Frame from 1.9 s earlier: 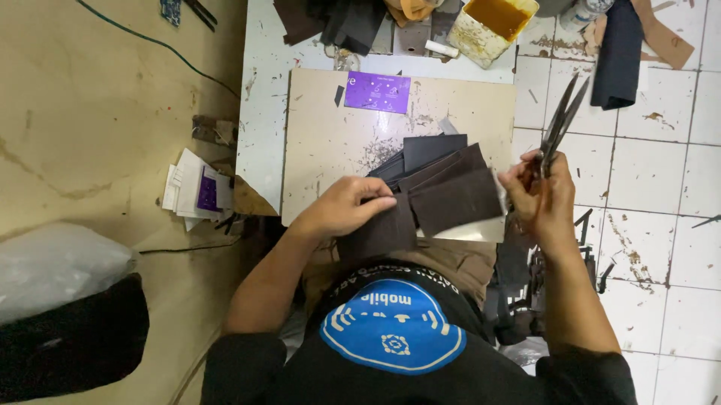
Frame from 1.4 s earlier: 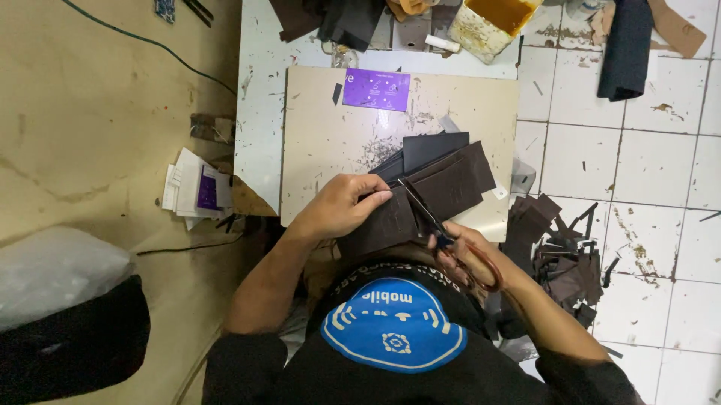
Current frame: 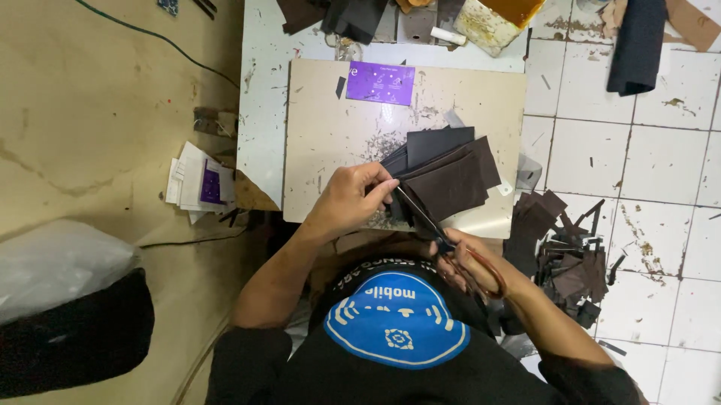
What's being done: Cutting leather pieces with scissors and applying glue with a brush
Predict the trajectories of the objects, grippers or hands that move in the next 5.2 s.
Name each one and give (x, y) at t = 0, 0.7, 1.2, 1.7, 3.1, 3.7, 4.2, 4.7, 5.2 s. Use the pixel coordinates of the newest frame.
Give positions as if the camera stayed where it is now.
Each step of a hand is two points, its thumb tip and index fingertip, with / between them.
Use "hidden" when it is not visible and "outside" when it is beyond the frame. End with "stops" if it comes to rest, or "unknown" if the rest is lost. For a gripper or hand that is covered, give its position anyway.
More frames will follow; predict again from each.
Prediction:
scissors with red-brown handles: (442, 239) (458, 193) (414, 179) (458, 118) (464, 103) stops
stack of dark leather pieces: (440, 174) (437, 175) (394, 158) (316, 147) (321, 153) stops
dark brown leather rectangle: (447, 189) (445, 186) (403, 162) (322, 161) (332, 162) stops
purple card template: (381, 83) (381, 83) (381, 83) (381, 83) (306, 125) (182, 211) (207, 185) stops
left hand: (393, 185)/(392, 191) (433, 197)/(394, 142) (388, 191)/(368, 159) (309, 154)/(298, 136) (296, 159)/(263, 114) (169, 227)/(168, 219) (229, 202)/(223, 195) (203, 185)/(200, 184) (81, 149)/(67, 135)
right hand: (459, 243)/(430, 253) (452, 214)/(459, 186) (407, 201)/(413, 175) (447, 140)/(460, 113) (330, 122)/(322, 106) (299, 187)/(290, 151) (304, 187)/(296, 152) (302, 187)/(295, 156) (39, 156)/outside

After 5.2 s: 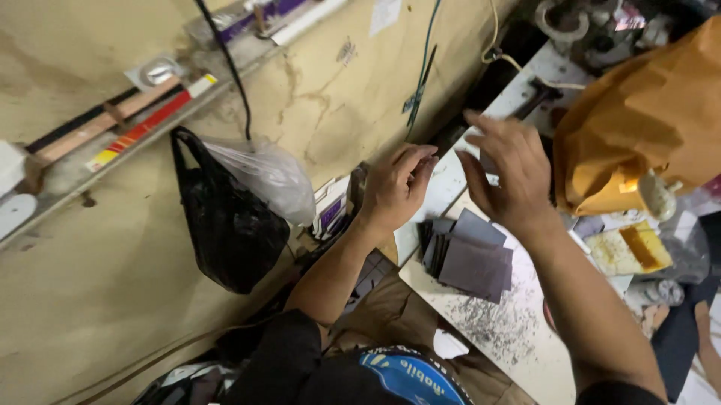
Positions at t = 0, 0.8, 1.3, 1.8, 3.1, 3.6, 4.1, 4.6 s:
scissors with red-brown handles: (549, 313) (549, 313) (549, 313) (549, 313) (549, 313) (549, 313) (549, 313) (589, 285)
thin white strip: hidden hidden (502, 174) (555, 293) (532, 269) stops
square tub of yellow glue: (629, 250) (629, 250) (629, 250) (629, 250) (642, 254) (641, 328) (559, 343) (560, 341)
left hand: (435, 158)/(438, 148) (405, 113)/(395, 91) (492, 184)/(483, 151) (521, 302)/(543, 262) (530, 313)/(542, 275) (527, 332)/(552, 302) (542, 366)/(565, 311) (544, 367)/(569, 301)
right hand: (455, 152)/(464, 136) outside (527, 185)/(529, 182) (558, 321)/(561, 313) (630, 268)/(702, 256) (621, 341)/(719, 346) (639, 377)/(664, 373) (597, 309)/(612, 290)

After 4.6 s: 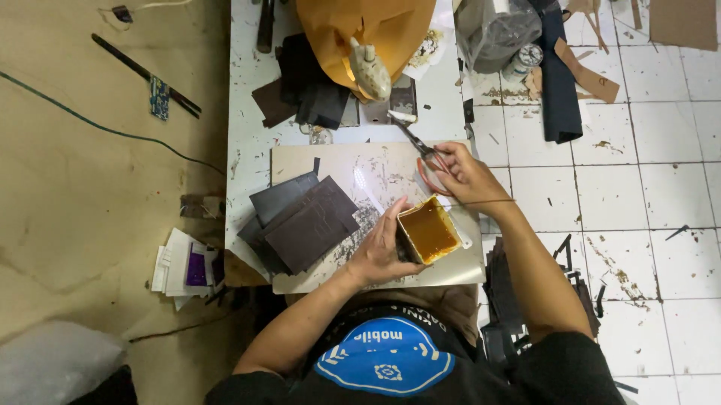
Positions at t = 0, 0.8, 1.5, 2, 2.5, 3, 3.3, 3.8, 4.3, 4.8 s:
scissors with red-brown handles: (427, 153) (431, 79) stops
square tub of yellow glue: (428, 232) (427, 229) (433, 209) stops
long thin glue brush: (479, 202) (479, 202) (479, 202) (517, 241) (500, 232) (480, 231) (503, 227) (505, 228) (496, 234) (512, 224)
steel ruler: (460, 228) (431, 192) (432, 156) stops
left hand: (427, 268)/(405, 199) (420, 264)/(406, 196) (420, 244)/(417, 181) (436, 238)/(414, 175) (434, 242)/(412, 174) (433, 238)/(412, 173) (437, 238)/(412, 175) (434, 239)/(414, 177) stops
right hand: (440, 175)/(441, 147) (450, 227)/(448, 199) (482, 187)/(492, 157) (560, 252)/(568, 277) (512, 224)/(486, 231) (489, 226)/(470, 238) (531, 211)/(507, 226) (535, 223)/(515, 226) (514, 228)/(498, 235) (542, 214)/(526, 224)

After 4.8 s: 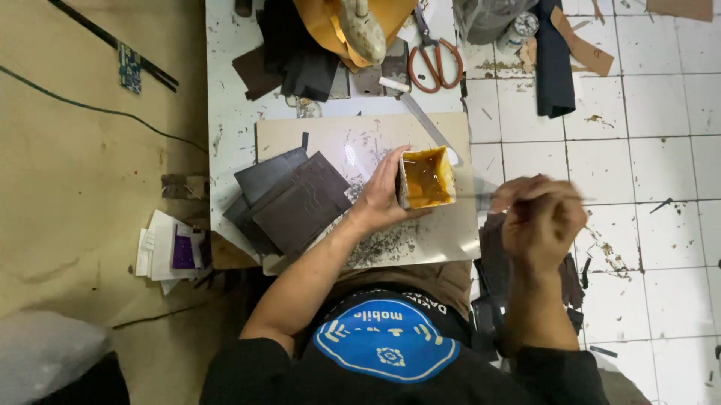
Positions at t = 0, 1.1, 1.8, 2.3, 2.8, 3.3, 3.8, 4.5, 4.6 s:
long thin glue brush: (513, 196) (489, 157) (453, 190) (461, 200) (502, 178) (500, 187) (477, 179) (443, 149) (436, 176)
right hand: (544, 185)/(527, 196) (503, 151)/(485, 160) (460, 186)/(450, 196) (463, 190)/(451, 201) (551, 181)/(522, 181) (535, 179)/(509, 186) (493, 164)/(477, 180) (462, 140)/(448, 157) (431, 170)/(424, 189)

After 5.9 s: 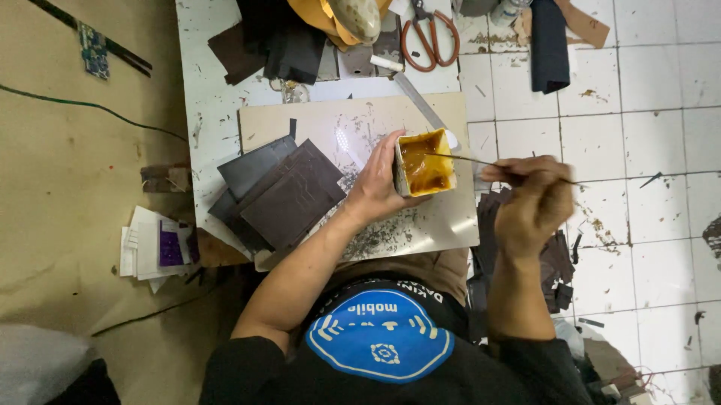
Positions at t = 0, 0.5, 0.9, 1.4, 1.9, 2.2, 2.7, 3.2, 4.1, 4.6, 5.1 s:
long thin glue brush: (501, 166) (516, 175) (463, 173) (522, 184) (484, 198) (467, 197) (440, 200) (501, 166) (442, 171) (505, 136) (491, 203)
right hand: (552, 169)/(521, 172) (569, 166)/(533, 174) (476, 160)/(459, 172) (529, 184)/(501, 191) (524, 196)/(483, 199) (495, 185)/(459, 197) (441, 191)/(436, 206) (543, 168)/(512, 170) (446, 161)/(432, 178) (552, 123)/(516, 133) (524, 192)/(489, 199)

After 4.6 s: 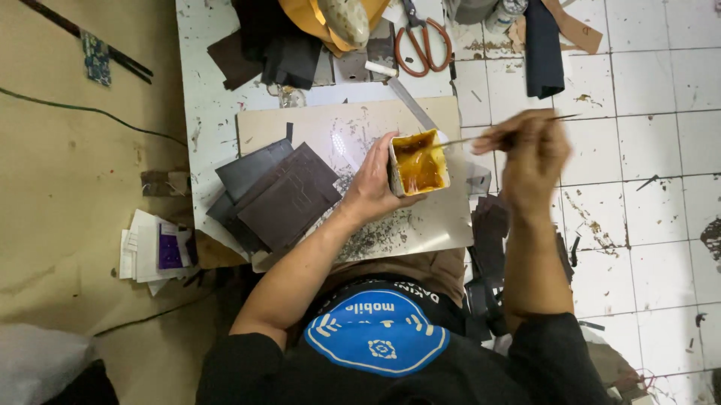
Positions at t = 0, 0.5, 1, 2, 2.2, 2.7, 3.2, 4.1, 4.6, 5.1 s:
long thin glue brush: (496, 135) (483, 199) (430, 201) (508, 162) (447, 194) (444, 185) (497, 166) (485, 152) (479, 156) (425, 196)
right hand: (540, 122)/(506, 132) (514, 189)/(481, 196) (430, 196)/(413, 203) (567, 168)/(535, 164) (461, 184)/(431, 196) (449, 178)/(439, 191) (547, 177)/(517, 170) (529, 159)/(498, 152) (524, 134)/(492, 148) (426, 186)/(416, 192)

